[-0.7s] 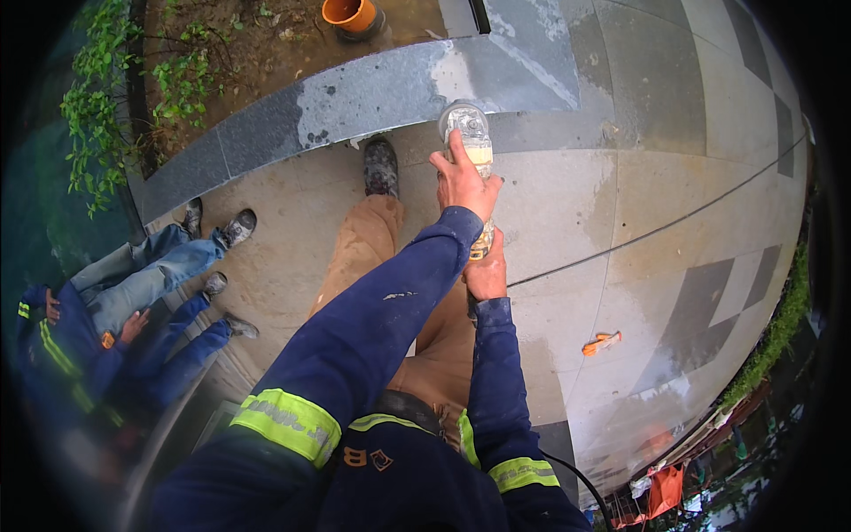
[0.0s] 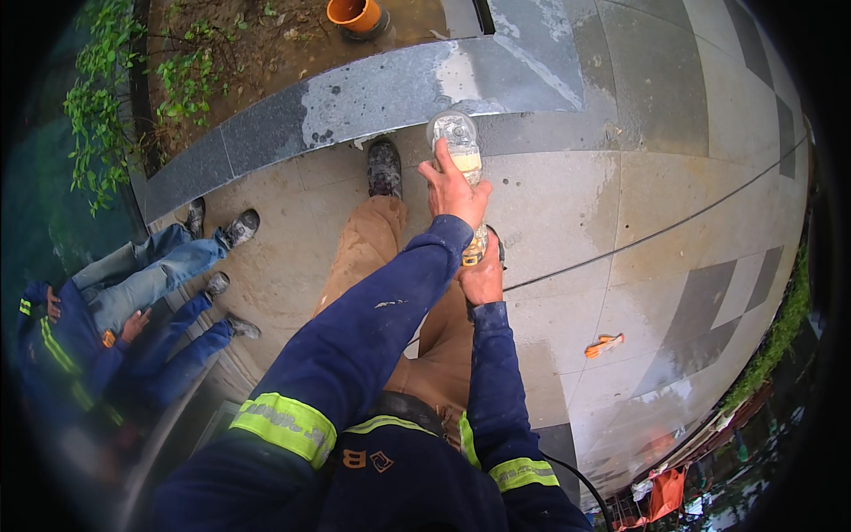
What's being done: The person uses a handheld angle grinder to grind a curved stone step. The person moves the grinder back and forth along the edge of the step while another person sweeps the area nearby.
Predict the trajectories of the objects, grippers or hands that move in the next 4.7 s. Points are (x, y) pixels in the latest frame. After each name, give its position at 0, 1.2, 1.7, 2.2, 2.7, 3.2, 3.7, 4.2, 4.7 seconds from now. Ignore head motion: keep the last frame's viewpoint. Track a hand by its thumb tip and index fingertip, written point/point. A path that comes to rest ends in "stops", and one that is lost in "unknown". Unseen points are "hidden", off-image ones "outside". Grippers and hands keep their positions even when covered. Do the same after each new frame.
dusty yellow angle grinder: (464, 173) (477, 171) (487, 174) (492, 171) (482, 168) (490, 171) (492, 172) (491, 169) (475, 168)
left hand: (483, 185)/(440, 139) (494, 185)/(455, 139) (501, 189)/(463, 141) (504, 187)/(468, 140) (496, 185)/(457, 139) (503, 189)/(468, 141) (505, 188)/(469, 140) (504, 186)/(465, 137) (487, 185)/(448, 139)
right hand: (455, 265)/(485, 229) (461, 265)/(493, 230) (467, 265)/(500, 232) (469, 263)/(502, 230) (464, 261)/(497, 228) (467, 263)/(502, 231) (469, 263)/(504, 231) (468, 260)/(502, 229) (461, 262)/(491, 229)

